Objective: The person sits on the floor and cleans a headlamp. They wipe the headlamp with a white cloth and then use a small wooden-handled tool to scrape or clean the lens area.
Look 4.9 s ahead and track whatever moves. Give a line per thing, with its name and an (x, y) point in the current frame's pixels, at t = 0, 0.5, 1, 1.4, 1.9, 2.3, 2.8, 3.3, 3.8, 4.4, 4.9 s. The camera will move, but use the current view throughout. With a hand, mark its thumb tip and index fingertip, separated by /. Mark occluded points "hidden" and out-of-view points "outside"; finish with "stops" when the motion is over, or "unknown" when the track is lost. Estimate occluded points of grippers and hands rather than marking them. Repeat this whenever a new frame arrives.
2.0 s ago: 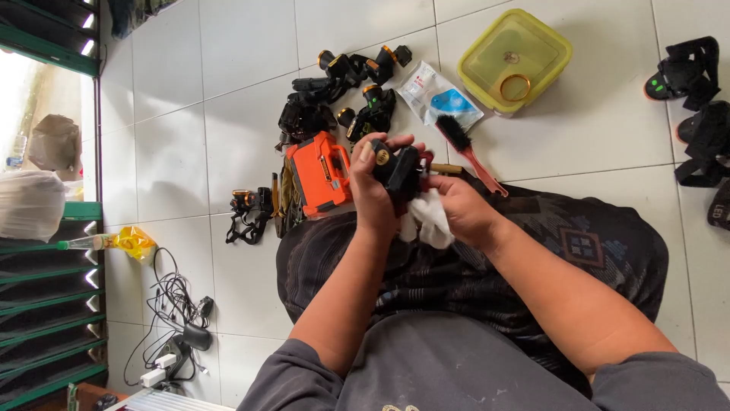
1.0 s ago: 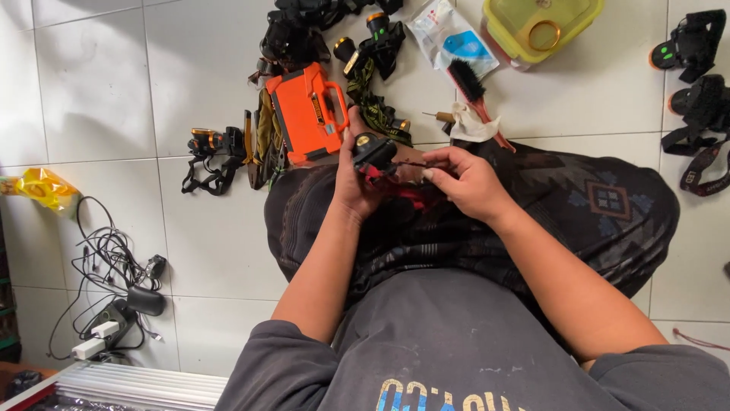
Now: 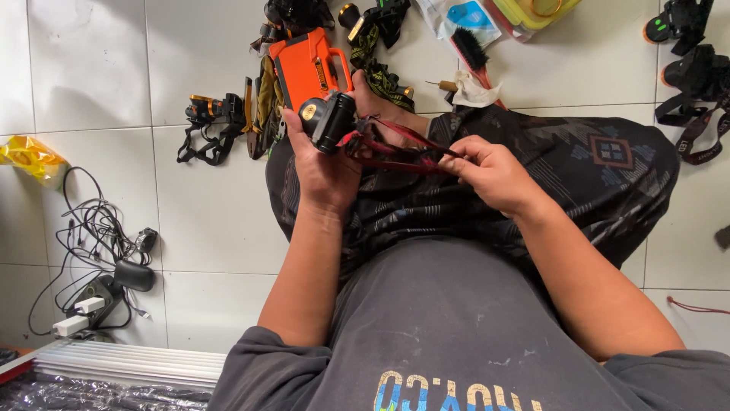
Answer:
black headlamp with red strap: (334, 123) (343, 135) (349, 130) (332, 118) (324, 115) (349, 124) (371, 130) (389, 131) (424, 124) (443, 136) (443, 149)
left hand: (279, 113)/(339, 98) (296, 129)/(361, 115) (299, 125)/(357, 118) (283, 108)/(335, 107) (278, 107)/(326, 102) (304, 113)/(343, 115) (339, 114)/(365, 109) (362, 120)/(378, 103) (408, 117)/(420, 116) (424, 133)/(430, 128) (426, 140)/(434, 133)
right hand: (444, 162)/(443, 163) (495, 148)/(485, 153) (501, 142)/(485, 145) (480, 152)/(463, 150) (481, 156)/(477, 153) (497, 169)/(491, 146) (511, 157)/(507, 141) (509, 157)/(506, 142) (521, 140)/(518, 124) (543, 133)/(538, 122) (526, 153)/(530, 118)

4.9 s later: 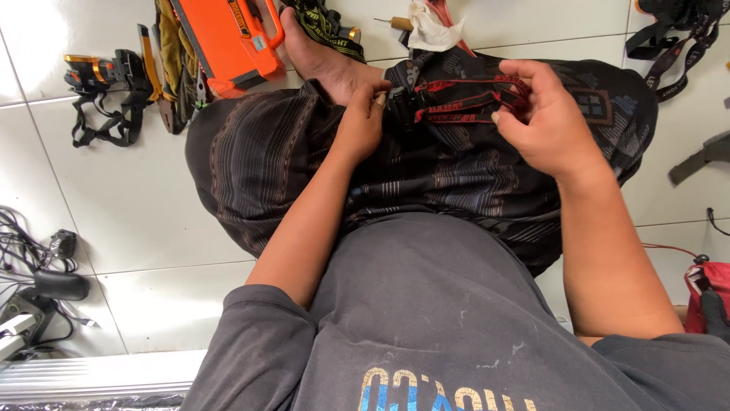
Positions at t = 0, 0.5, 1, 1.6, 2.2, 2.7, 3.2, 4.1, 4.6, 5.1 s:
black headlamp with red strap: (401, 108) (403, 110) (421, 95) (420, 86) (418, 84) (418, 88) (409, 114) (390, 104) (354, 105) (354, 107)
left hand: (381, 96)/(389, 85) (379, 99)/(385, 84) (418, 125)/(415, 105) (412, 107)/(414, 93) (409, 103)/(410, 98) (410, 104)/(408, 100) (411, 144)/(402, 86) (366, 96)/(382, 84) (340, 86)/(351, 72) (344, 85)/(352, 72)
right hand: (498, 112)/(501, 67) (508, 98)/(512, 69) (491, 92)/(496, 64) (429, 105)/(425, 96) (425, 101)/(426, 100) (425, 96)/(423, 94) (520, 42)/(512, 39) (406, 117)/(401, 67) (469, 84)/(462, 73) (486, 107)/(490, 106)

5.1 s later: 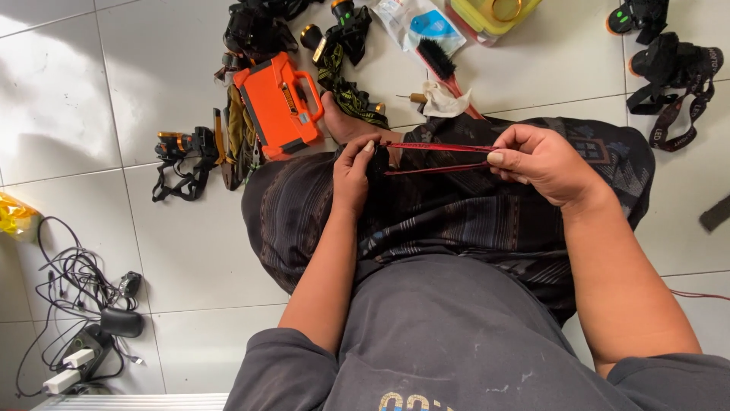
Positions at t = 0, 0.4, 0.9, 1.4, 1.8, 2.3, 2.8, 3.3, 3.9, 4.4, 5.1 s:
black headlamp with red strap: (379, 161) (389, 164) (390, 163) (375, 157) (374, 158) (377, 159) (401, 171) (397, 168) (401, 169) (434, 165) (411, 165)
left hand: (371, 145)/(377, 134) (388, 150)/(389, 140) (394, 158)/(391, 144) (375, 153)/(371, 139) (374, 153)/(371, 140) (379, 156)/(375, 142) (404, 164)/(410, 156) (399, 161)/(400, 151) (407, 166)/(404, 152) (455, 165)/(452, 151) (409, 177)/(399, 169)
right hand: (491, 157)/(495, 157) (503, 147)/(492, 147) (495, 154)/(478, 134) (463, 157)/(463, 153) (466, 154)/(462, 152) (478, 144)/(475, 144) (491, 139)/(483, 142) (494, 138)/(493, 143) (482, 150)/(484, 136) (477, 150)/(480, 137) (487, 148)/(488, 136)

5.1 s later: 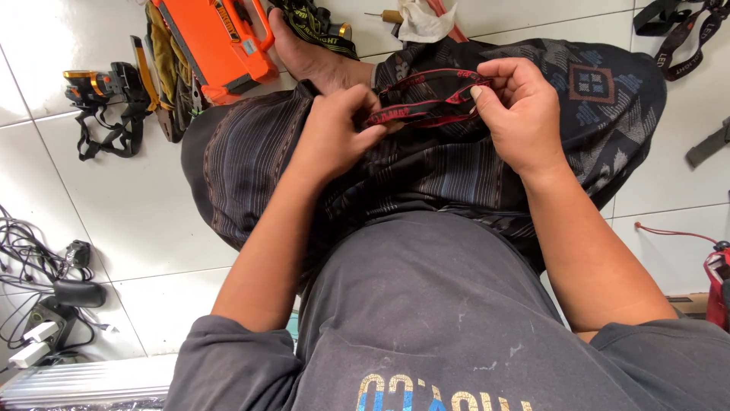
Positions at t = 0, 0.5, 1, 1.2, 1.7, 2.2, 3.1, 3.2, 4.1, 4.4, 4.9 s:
left hand: (384, 127)/(371, 118) (371, 122)/(381, 104) (365, 118)/(365, 115) (370, 116)/(362, 119) (362, 115)/(358, 109) (365, 117)/(367, 107) (364, 122)/(360, 115) (363, 124)/(366, 115) (369, 119)/(363, 118) (373, 120)/(373, 112) (371, 121)/(374, 109)
right hand: (477, 88)/(479, 71) (476, 90)/(479, 72) (479, 82)/(483, 69) (479, 83)/(481, 69) (480, 83)/(483, 62) (486, 75)/(488, 58) (473, 81)/(472, 71) (476, 80)/(473, 70) (470, 89)/(466, 73) (449, 96)/(450, 75) (392, 116)/(391, 119)

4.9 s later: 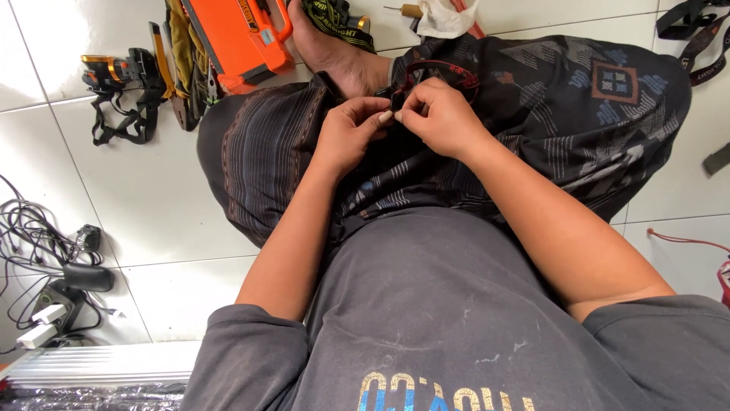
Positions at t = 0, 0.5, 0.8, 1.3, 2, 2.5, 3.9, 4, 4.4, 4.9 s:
black headlamp with red strap: (399, 107) (403, 107) (408, 105) (408, 107) (406, 110) (400, 113) (392, 112) (393, 112) (388, 114) (374, 116)
left hand: (386, 114)/(390, 102) (391, 113)/(395, 106) (399, 110)/(401, 108) (396, 121)/(399, 114) (392, 111)/(393, 102) (395, 129)/(402, 90) (389, 132)/(395, 91) (392, 131)/(395, 84) (401, 131)/(395, 86) (372, 104)/(389, 87)
right hand: (408, 109)/(407, 112) (411, 110)/(418, 116) (416, 104)/(427, 110) (414, 112)/(427, 119) (421, 109)/(421, 114) (445, 136)/(449, 141) (505, 102)/(502, 85) (508, 109)/(500, 81) (530, 84)/(529, 52) (548, 68)/(549, 39)

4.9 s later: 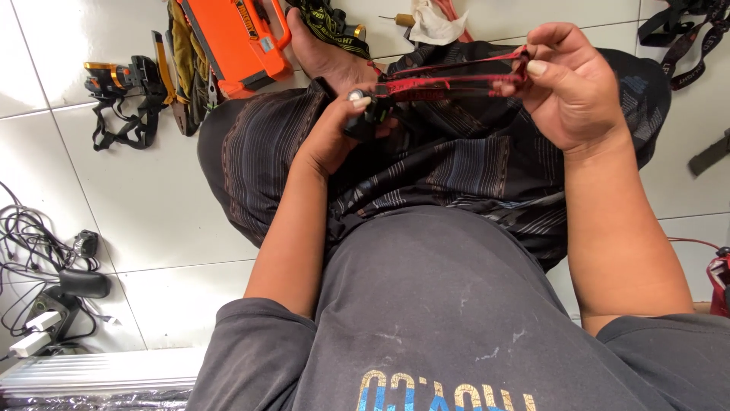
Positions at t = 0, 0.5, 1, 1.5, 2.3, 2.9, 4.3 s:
black headlamp with red strap: (368, 115) (367, 117) (369, 119) (350, 83) (347, 65) (344, 80) (351, 79)
pink brush with black bristles: (449, 10) (449, 10) (449, 10) (449, 10) outside (369, 71) outside
left hand: (366, 104)/(383, 89) (352, 94)/(380, 105) (358, 90)/(397, 114) (322, 60)/(375, 73) (314, 37)/(374, 52) (298, 44)/(336, 60) (310, 52)/(359, 73)
right hand: (532, 67)/(533, 40) (565, 45)/(565, 23) (527, 54)/(524, 45) outside/(505, 6) (471, 8)/outside (405, 113)/(390, 91) (404, 16)/outside

